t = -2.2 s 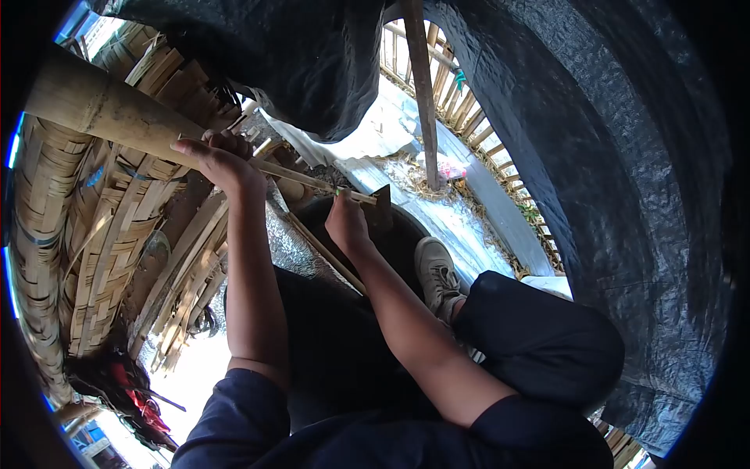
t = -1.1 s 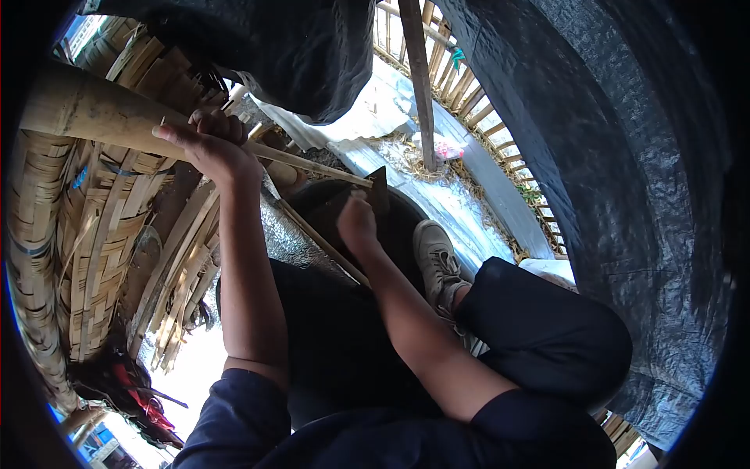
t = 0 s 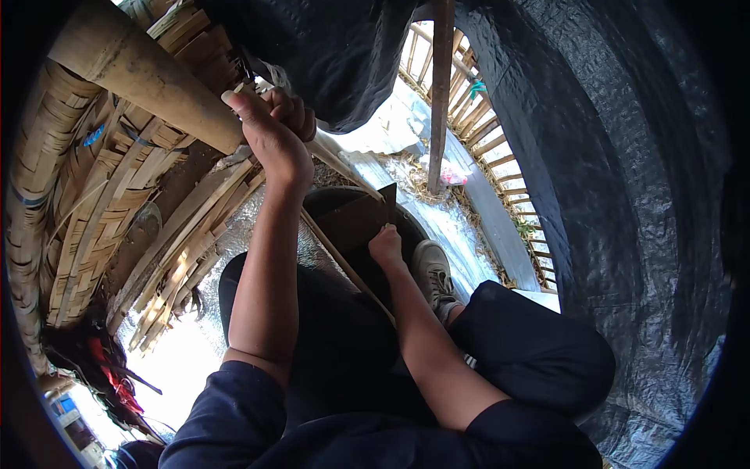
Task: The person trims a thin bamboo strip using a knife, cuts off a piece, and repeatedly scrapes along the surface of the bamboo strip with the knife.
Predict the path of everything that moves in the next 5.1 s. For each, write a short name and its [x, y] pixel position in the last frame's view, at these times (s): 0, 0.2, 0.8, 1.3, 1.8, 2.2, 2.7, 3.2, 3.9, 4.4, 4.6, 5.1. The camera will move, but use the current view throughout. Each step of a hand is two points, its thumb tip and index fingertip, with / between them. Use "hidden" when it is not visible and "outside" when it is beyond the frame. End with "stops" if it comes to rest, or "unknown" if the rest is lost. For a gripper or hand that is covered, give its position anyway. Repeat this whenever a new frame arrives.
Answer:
thin bamboo strip: [316, 148] [308, 148] [317, 155] [327, 158] [341, 166] [334, 166] [332, 159] [325, 160] [319, 167] [316, 163] [316, 155] [301, 155]
green-handled knife: [388, 224] [387, 201] [383, 203] [381, 212] [387, 210] [376, 218] [374, 225] [363, 217] [356, 209] [370, 220] [384, 216] [378, 196]
left hand: [221, 99]/[273, 124] [214, 100]/[267, 124] [207, 110]/[262, 128] [209, 106]/[263, 126] [221, 105]/[273, 129] [215, 96]/[266, 127] [217, 99]/[274, 130] [210, 96]/[265, 124] [197, 108]/[250, 128] [195, 106]/[249, 121] [220, 91]/[259, 115] [238, 109]/[271, 129]
right hand: [382, 227]/[384, 231] [380, 208]/[381, 213] [376, 211]/[377, 215] [378, 217]/[380, 223] [378, 220]/[382, 224] [373, 223]/[376, 229] [369, 229]/[370, 233] [356, 227]/[360, 227] [350, 219]/[354, 218] [363, 235]/[366, 232] [381, 228]/[382, 236] [378, 203]/[375, 208]

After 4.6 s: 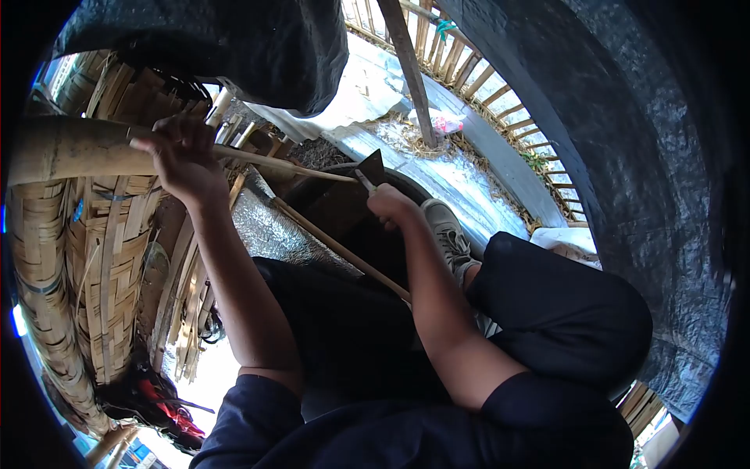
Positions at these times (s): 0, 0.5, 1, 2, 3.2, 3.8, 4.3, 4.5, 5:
thin bamboo strip: [247, 157] [216, 168] [179, 188] [221, 177] [246, 173] [239, 172] [240, 173] [242, 161] [238, 162]
green-handled knife: [370, 188] [357, 169] [344, 151] [289, 170] [296, 174] [348, 178] [342, 176] [310, 172] [306, 167]
left hand: [135, 141]/[178, 143] [146, 153]/[187, 154] [137, 159]/[165, 132] [126, 175]/[155, 185] [122, 174]/[157, 181] [123, 173]/[156, 170] [122, 176]/[155, 179] [123, 158]/[163, 155] [121, 161]/[164, 155]
right hand: [370, 201]/[374, 208] [358, 176]/[358, 182] [342, 160]/[338, 164] [290, 167]/[297, 187] [300, 176]/[303, 195] [346, 178]/[346, 195] [343, 174]/[343, 195] [307, 170]/[312, 197] [305, 167]/[307, 196]

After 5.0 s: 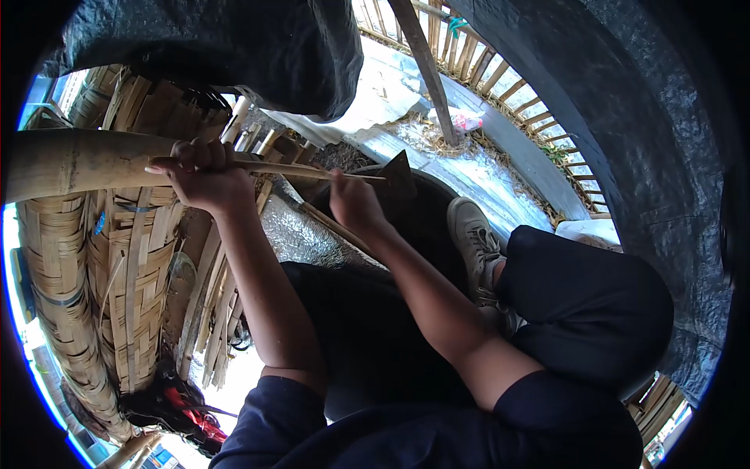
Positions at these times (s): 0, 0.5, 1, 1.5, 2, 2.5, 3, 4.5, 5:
green-handled knife: [335, 171] [305, 170] [285, 171] [386, 180] [371, 180] [357, 170] [348, 169] [368, 169] [334, 166]
left hand: [146, 172]/[192, 164] [147, 172]/[189, 170] [151, 172]/[191, 172] [156, 162]/[195, 159] [163, 162]/[185, 149] [166, 160]/[198, 171] [154, 177]/[198, 173] stops
right hand: [334, 171]/[337, 200] [306, 174]/[312, 194] [291, 174]/[298, 187] [387, 178]/[385, 205] [370, 183]/[372, 195] [354, 172]/[355, 183] [343, 169]/[348, 186] [361, 170]/[362, 186] [336, 167]/[341, 179]

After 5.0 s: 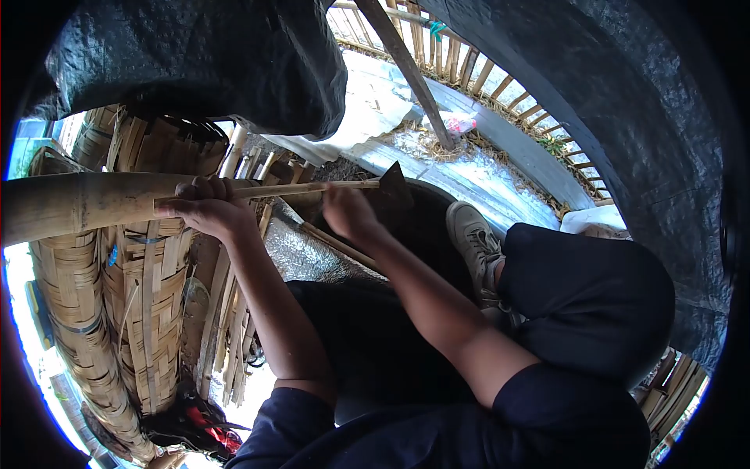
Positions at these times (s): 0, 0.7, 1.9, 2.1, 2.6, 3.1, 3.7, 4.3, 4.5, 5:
thin bamboo strip: [270, 190] [268, 193] [271, 195] [269, 189] [267, 186] [262, 193] [258, 194] [253, 196] [252, 194] [233, 191]
green-handled knife: [327, 185] [368, 184] [355, 190] [328, 186] [327, 181] [331, 189] [363, 183] [317, 189] [338, 183] [325, 178]
left hand: [155, 211]/[196, 206] [156, 216]/[196, 209] [155, 216]/[194, 211] [154, 209]/[197, 206] [157, 203]/[201, 199] [155, 212]/[196, 205] [155, 212]/[194, 205] [157, 215]/[193, 208] [155, 211]/[193, 205] [156, 194]/[197, 190]
right hand: [329, 186]/[336, 197] [358, 193]/[365, 195] [356, 189]/[358, 210] [326, 186]/[334, 206] [323, 190]/[335, 204] [326, 196]/[335, 207] [353, 184]/[360, 204] [315, 189]/[329, 214] [334, 185]/[342, 205] [331, 180]/[340, 201]

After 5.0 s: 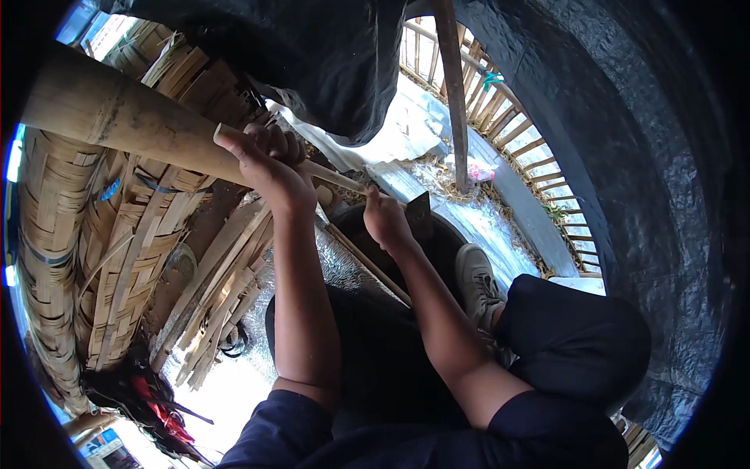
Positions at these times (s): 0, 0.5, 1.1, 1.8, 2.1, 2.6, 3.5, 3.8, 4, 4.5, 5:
thin bamboo strip: [314, 169] [282, 167] [277, 179] [322, 192] [350, 184] [348, 183] [337, 181] stops
green-handled knife: [370, 186] [377, 187] [377, 194] [395, 192] [431, 196] [414, 204] [344, 180] [401, 195] [353, 188] [392, 195] [396, 190]
left hand: [220, 136]/[267, 152] [216, 144]/[252, 144] [204, 170]/[244, 182] [212, 187]/[242, 201] [214, 172]/[276, 172] [220, 156]/[271, 177] [204, 163]/[259, 173] [203, 167]/[259, 174] [206, 163]/[261, 172] [199, 169]/[251, 176] [200, 164]/[252, 174]
right hand: [378, 191]/[375, 213] [381, 189]/[387, 213] [379, 191]/[383, 215] [400, 190]/[399, 218] [438, 191]/[432, 214] [410, 203]/[407, 219] [346, 193]/[349, 214] [394, 193]/[392, 218] [358, 195]/[360, 216] [394, 195]/[390, 220] [404, 193]/[399, 215]

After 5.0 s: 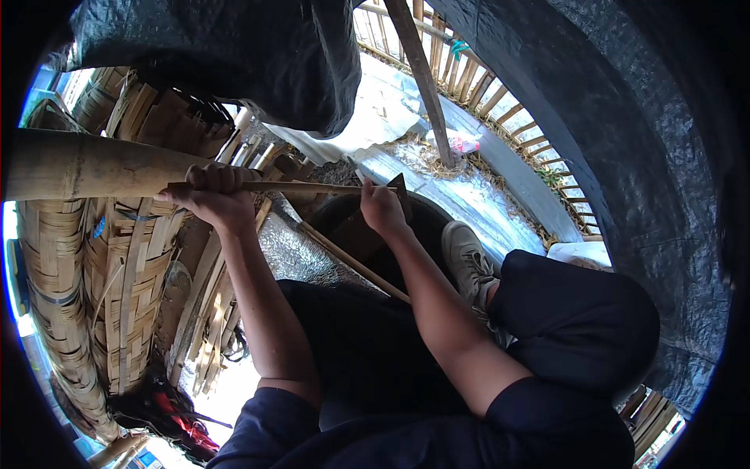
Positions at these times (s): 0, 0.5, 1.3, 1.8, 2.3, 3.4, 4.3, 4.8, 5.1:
green-handled knife: [362, 178] [346, 180] [389, 188] [382, 197] [380, 192] [321, 176] [365, 188] [372, 182] [339, 180]
right hand: [369, 180]/[370, 203] [345, 182]/[352, 207] [391, 193]/[392, 202] [382, 207]/[386, 209] [381, 193]/[383, 209] [325, 181]/[331, 206] [362, 187]/[366, 210] [370, 178]/[373, 204] [337, 177]/[342, 204]

